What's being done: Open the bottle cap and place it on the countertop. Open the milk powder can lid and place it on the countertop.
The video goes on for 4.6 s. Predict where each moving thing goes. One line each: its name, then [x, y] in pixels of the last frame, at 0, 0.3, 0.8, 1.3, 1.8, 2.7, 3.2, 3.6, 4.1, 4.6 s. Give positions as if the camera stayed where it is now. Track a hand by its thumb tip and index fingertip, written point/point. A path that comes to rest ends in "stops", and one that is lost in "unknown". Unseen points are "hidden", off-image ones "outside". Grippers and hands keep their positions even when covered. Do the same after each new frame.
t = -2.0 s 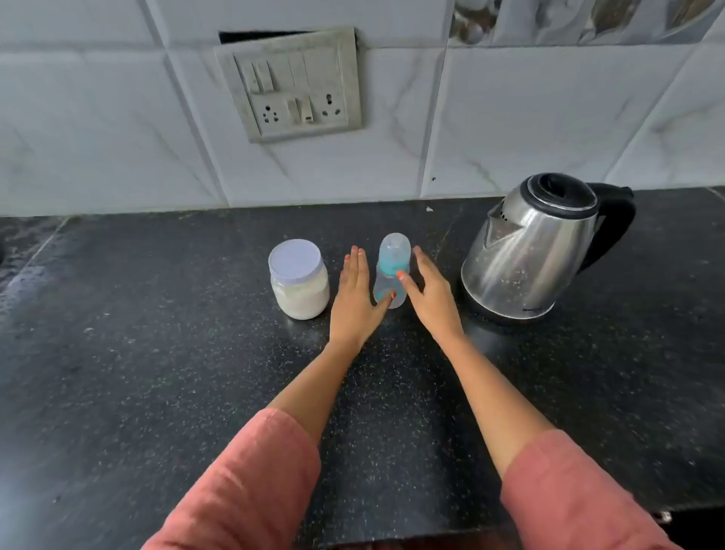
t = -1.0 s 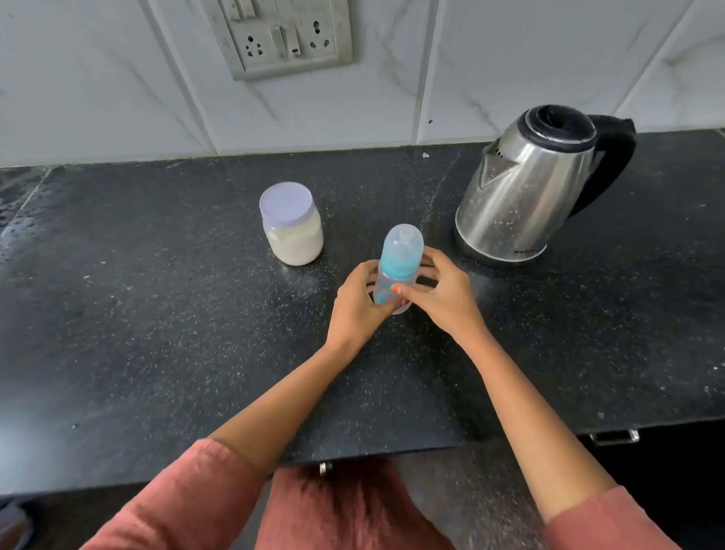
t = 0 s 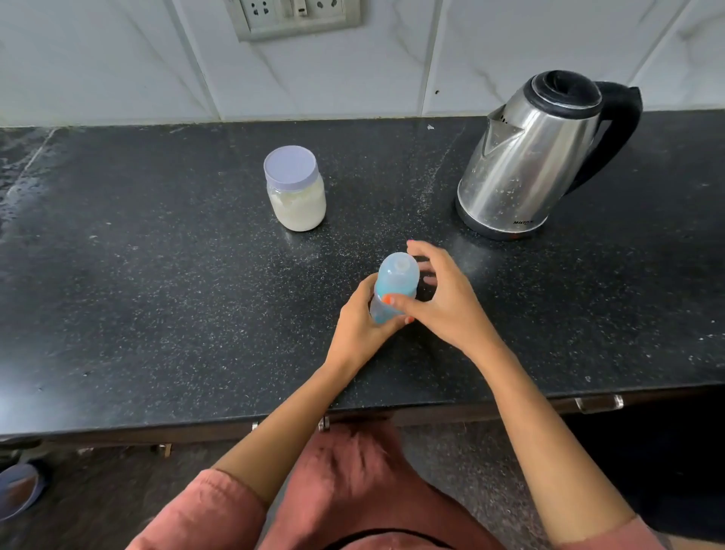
clear and teal bottle cap: [398, 277] [395, 277] [394, 281] [394, 277] [395, 277] [389, 282] [401, 264] [488, 256] [482, 285] [478, 282]
left hand: [410, 317]/[389, 276] [408, 317]/[395, 284] [406, 317]/[395, 285] [406, 317]/[392, 281] [405, 317]/[390, 281] [405, 318]/[390, 280] [408, 318]/[389, 277] [406, 319]/[392, 276] [406, 319]/[390, 278] [388, 320]/[364, 268]
right hand: [382, 299]/[401, 244] [376, 285]/[387, 255] [398, 294]/[374, 266] [371, 272]/[392, 247] [368, 276]/[379, 243] [390, 291]/[364, 272] [396, 280]/[383, 241] [484, 265]/[487, 226] [479, 295]/[483, 262] [424, 235]/[427, 214]

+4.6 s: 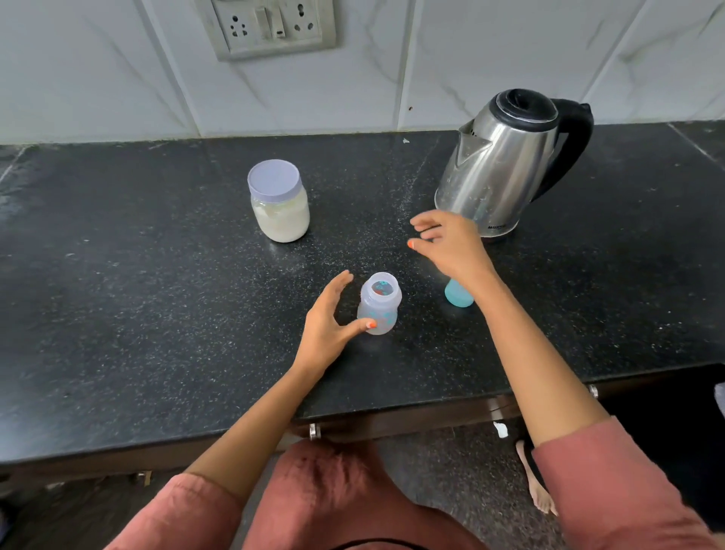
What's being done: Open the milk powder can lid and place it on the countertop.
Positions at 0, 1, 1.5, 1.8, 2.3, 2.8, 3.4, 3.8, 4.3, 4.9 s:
clear milk powder jar: [281, 213] [281, 211] [269, 252] [258, 298] [254, 315] [250, 314] [255, 316] [260, 316] stops
lavender jar lid: [273, 179] [269, 176] [260, 216] [252, 265] [252, 285] [251, 284] [250, 290] [253, 291] [251, 289] [259, 285]
left hand: [376, 324]/[351, 275] [296, 218]/[263, 180] [294, 267]/[264, 212] [291, 315]/[258, 258] [296, 332]/[253, 276] [298, 323]/[257, 271] stops
right hand: [407, 242]/[409, 222] [271, 206]/[284, 160] [266, 251]/[278, 201] [262, 300]/[274, 241] [256, 319]/[275, 249] [244, 309]/[252, 252] [265, 315]/[238, 275] [266, 325]/[229, 279] [242, 306]/[246, 266] [237, 312]/[239, 247]

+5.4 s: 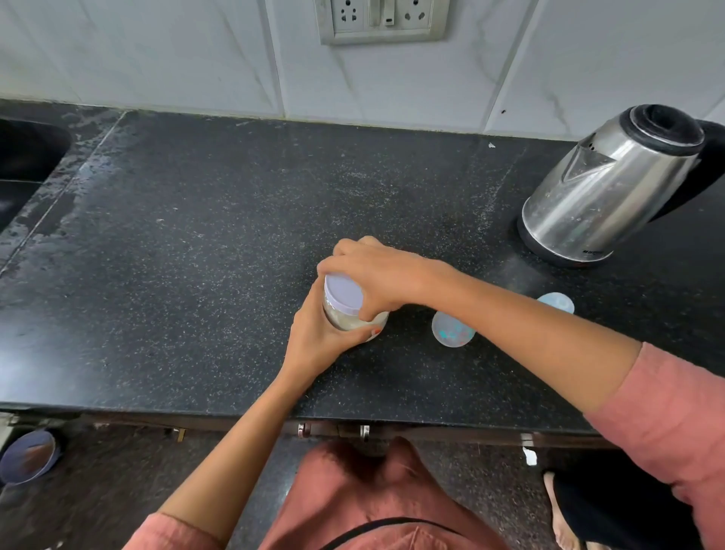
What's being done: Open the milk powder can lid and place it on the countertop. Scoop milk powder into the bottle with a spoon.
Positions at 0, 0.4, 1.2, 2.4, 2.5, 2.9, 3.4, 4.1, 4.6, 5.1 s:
clear milk powder jar: [355, 315] [356, 314] [357, 307] [357, 298] stops
lavender jar lid: [349, 289] [353, 282] [352, 273] [359, 242] stops
right hand: [363, 311]/[319, 274] [334, 302]/[336, 236] [375, 292]/[320, 265] [355, 234]/[355, 213] [361, 236]/[359, 234] [357, 286]/[354, 274] [369, 259]/[359, 261] [365, 274]/[356, 276] [357, 285]/[352, 286] [362, 295]/[357, 296]

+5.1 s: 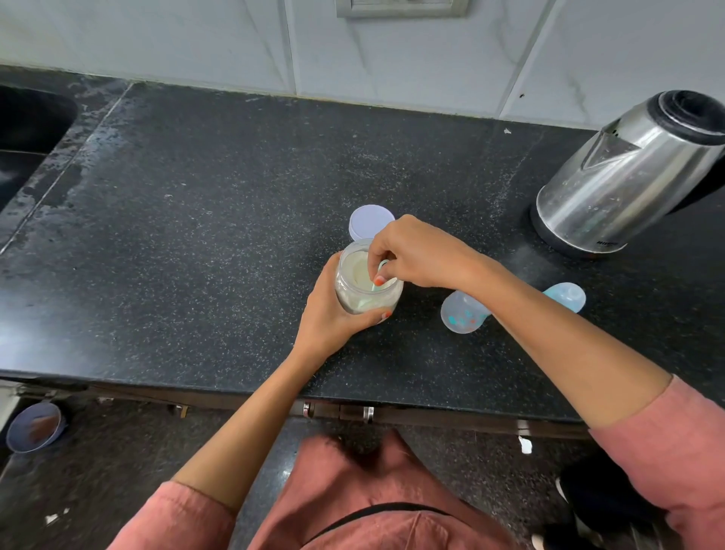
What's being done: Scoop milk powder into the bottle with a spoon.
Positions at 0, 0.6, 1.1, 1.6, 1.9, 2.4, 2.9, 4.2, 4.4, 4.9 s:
light teal measuring scoop: [374, 286] [378, 283] [371, 284] [377, 286] [375, 285] [377, 277] [382, 278] [389, 259] [390, 252] [395, 252]
left hand: [393, 311]/[363, 249] [391, 310]/[362, 248] [392, 310]/[363, 249] [393, 310]/[364, 248] [394, 310]/[364, 247] [394, 310]/[363, 247] [394, 310]/[363, 247] [397, 314]/[371, 246] [387, 309]/[338, 245] [459, 332]/[450, 297]
right hand: [375, 277]/[370, 278] [381, 268]/[375, 273] [367, 273]/[364, 275] [372, 279]/[368, 280] [368, 278]/[364, 276] [369, 262]/[370, 259] [375, 263]/[375, 262] [412, 241]/[408, 241] [412, 235]/[410, 234] [412, 233]/[409, 231]

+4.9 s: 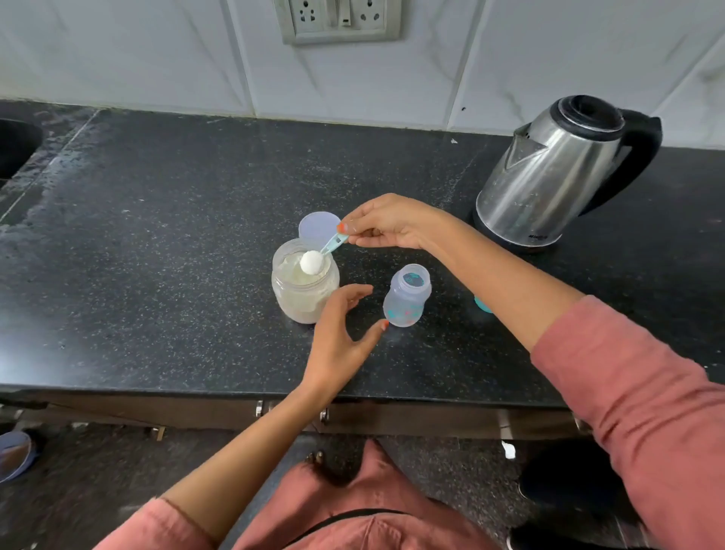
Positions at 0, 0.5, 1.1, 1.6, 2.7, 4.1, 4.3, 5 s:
clear baby bottle: [408, 295] [407, 294] [376, 306] [280, 298] [258, 251] [257, 256] stops
light teal measuring scoop: [325, 249] [331, 250] [322, 240] [314, 230] [284, 204] [277, 217] stops
left hand: [387, 322]/[374, 287] [426, 314]/[400, 272] [396, 326]/[376, 282] [306, 317]/[280, 270] [281, 266]/[263, 226] [282, 265]/[273, 231] [281, 267]/[272, 233] [282, 271]/[267, 231]
right hand: [340, 231]/[337, 229] [345, 233]/[342, 233] [340, 225]/[338, 225] [335, 216]/[333, 214] [312, 192]/[309, 187] [306, 225]/[310, 225] [307, 228]/[310, 227] [308, 234]/[312, 233]

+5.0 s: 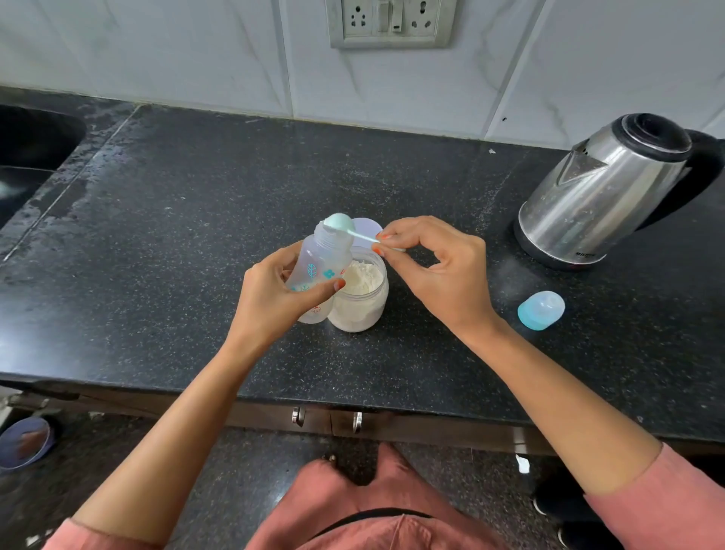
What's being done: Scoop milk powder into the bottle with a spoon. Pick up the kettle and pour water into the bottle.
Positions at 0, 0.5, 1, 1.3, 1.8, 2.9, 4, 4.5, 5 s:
clear baby bottle: [321, 268] [311, 273] [304, 273] [308, 273] [313, 269] [481, 222] [506, 202] [487, 203] [474, 211]
light teal measuring scoop: [356, 232] [386, 232] [350, 273] [352, 278] stops
left hand: [344, 281]/[332, 240] [335, 287]/[322, 244] [328, 287]/[309, 246] [331, 287]/[315, 245] [338, 286]/[321, 242] [496, 234]/[482, 199] [519, 214]/[504, 183] [500, 218]/[486, 184] [489, 224]/[469, 193]
right hand: [380, 246]/[384, 246] [415, 231]/[416, 229] [363, 266]/[362, 265] [364, 275]/[358, 272] [376, 268]/[369, 273] [577, 230]/[577, 222] [719, 149]/[696, 146] [721, 146]/[704, 148] [701, 123]/[694, 112]

